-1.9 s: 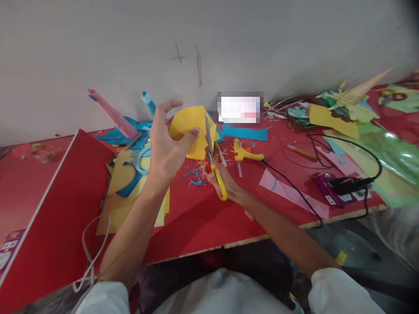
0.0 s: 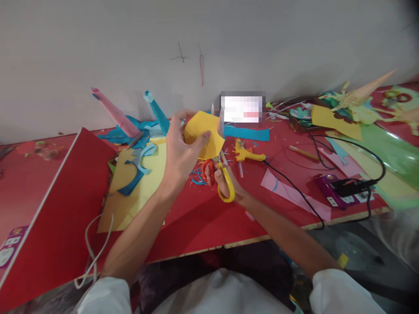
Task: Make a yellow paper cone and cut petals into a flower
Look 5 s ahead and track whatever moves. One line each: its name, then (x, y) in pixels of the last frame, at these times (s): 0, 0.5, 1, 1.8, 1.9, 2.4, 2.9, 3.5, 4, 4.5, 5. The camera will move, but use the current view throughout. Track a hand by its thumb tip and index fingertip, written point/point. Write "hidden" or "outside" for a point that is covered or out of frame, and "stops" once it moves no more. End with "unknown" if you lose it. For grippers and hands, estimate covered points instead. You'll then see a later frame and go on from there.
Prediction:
scissors with yellow and red handles: (218, 160) (219, 162) (218, 163) (215, 165) (207, 169) (178, 190) stops
yellow paper flower cutout: (205, 133) (207, 136) (208, 137) (204, 133) (203, 132) (183, 140) (202, 157) (203, 155) (201, 155) (197, 163) (196, 163)
right hand: (216, 171)/(208, 177) (216, 170)/(208, 178) (215, 171)/(209, 178) (206, 170)/(207, 177) (194, 177)/(203, 178) (181, 190)/(182, 184) (208, 158)/(213, 163) (211, 157)/(214, 142) (213, 155)/(214, 156) (204, 166)/(203, 161) (192, 189)/(193, 153)

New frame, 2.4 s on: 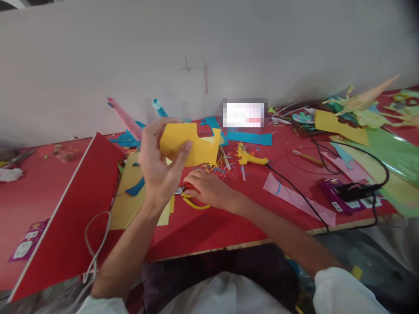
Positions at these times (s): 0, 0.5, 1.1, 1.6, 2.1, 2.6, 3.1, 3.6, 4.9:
yellow paper flower cutout: (188, 144) (205, 160) (206, 158) (204, 158) (201, 166) (199, 166) (197, 166) (202, 168) (204, 161)
right hand: (185, 191)/(186, 186) (211, 161)/(216, 166) (214, 160)/(216, 146) (216, 158)/(217, 159) (207, 169)/(206, 163) (196, 191)/(197, 156) (198, 185)/(198, 156) (205, 179)/(208, 147) (205, 173)/(204, 153)

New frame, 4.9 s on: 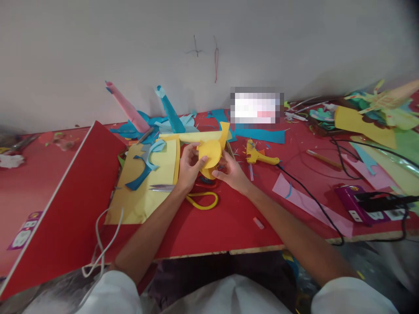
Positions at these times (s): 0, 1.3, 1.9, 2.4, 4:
yellow paper flower cutout: (209, 157) (220, 154) (212, 156) (215, 156) hidden
left hand: (210, 158)/(201, 146) (215, 165)/(213, 146) (201, 152)/(205, 155) (199, 151)/(186, 138) unknown
right hand: (210, 171)/(210, 149) (222, 158)/(222, 162) (241, 143)/(242, 154) (242, 144)/(235, 143) (231, 151)/(228, 145)

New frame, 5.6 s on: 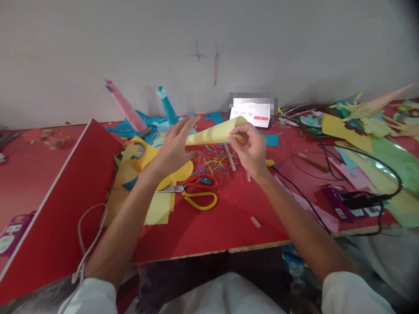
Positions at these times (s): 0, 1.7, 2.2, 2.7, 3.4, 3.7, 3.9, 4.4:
scissors with yellow and red handles: (181, 189) (216, 153) (228, 153) (223, 152) (218, 158) stops
pale yellow paper cone: (215, 133) (182, 114) (188, 123) (184, 114) (186, 127) stops
left hand: (198, 150)/(200, 120) (199, 128)/(181, 96) (197, 132)/(190, 116) (192, 126)/(186, 108) (193, 138)/(188, 130) (194, 139)/(189, 131) stops
right hand: (230, 135)/(230, 135) (211, 167)/(215, 159) (225, 164)/(218, 166) (216, 165)/(216, 162) (213, 170)/(219, 168) (215, 171)/(220, 170) (213, 172)/(222, 172) (212, 173)/(222, 174)

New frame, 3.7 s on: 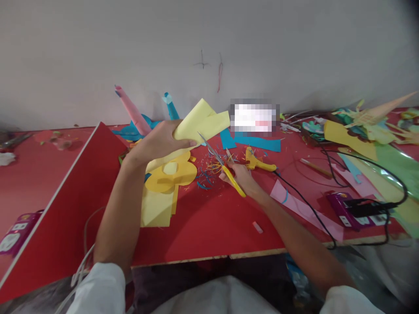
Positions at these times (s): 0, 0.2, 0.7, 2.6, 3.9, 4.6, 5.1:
scissors with yellow and red handles: (221, 162) (221, 162) (219, 161) (220, 159) hidden (222, 159) (213, 169)
pale yellow paper cone: (189, 132) (189, 132) (188, 132) (195, 137) (198, 143) (195, 146) (206, 137)
left hand: (198, 143)/(193, 135) (198, 143)/(193, 135) (196, 144)/(191, 138) (199, 138)/(191, 141) (204, 145)/(193, 147) (202, 146)/(191, 147) (220, 155)/(214, 127)

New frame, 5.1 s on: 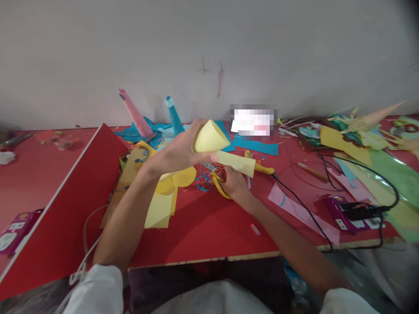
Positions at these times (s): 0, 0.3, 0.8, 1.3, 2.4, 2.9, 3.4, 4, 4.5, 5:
scissors with yellow and red handles: (212, 171) (218, 163) (228, 160) (238, 153) hidden (231, 154) stops
pale yellow paper cone: (207, 140) (213, 148) (208, 174) (204, 131) (203, 128) (202, 128) (199, 124) (200, 133) (205, 130) (206, 133)
left hand: (220, 157)/(214, 130) (209, 158)/(223, 129) (206, 175)/(216, 159) (207, 139)/(201, 122) (205, 142)/(202, 117) (203, 141)/(196, 114) (201, 141)/(192, 111) (200, 147)/(201, 117) (204, 139)/(202, 112) (201, 144)/(205, 114)
right hand: (213, 178)/(220, 173) (214, 171)/(223, 175) (218, 169)/(223, 169) (242, 157)/(227, 172) unknown

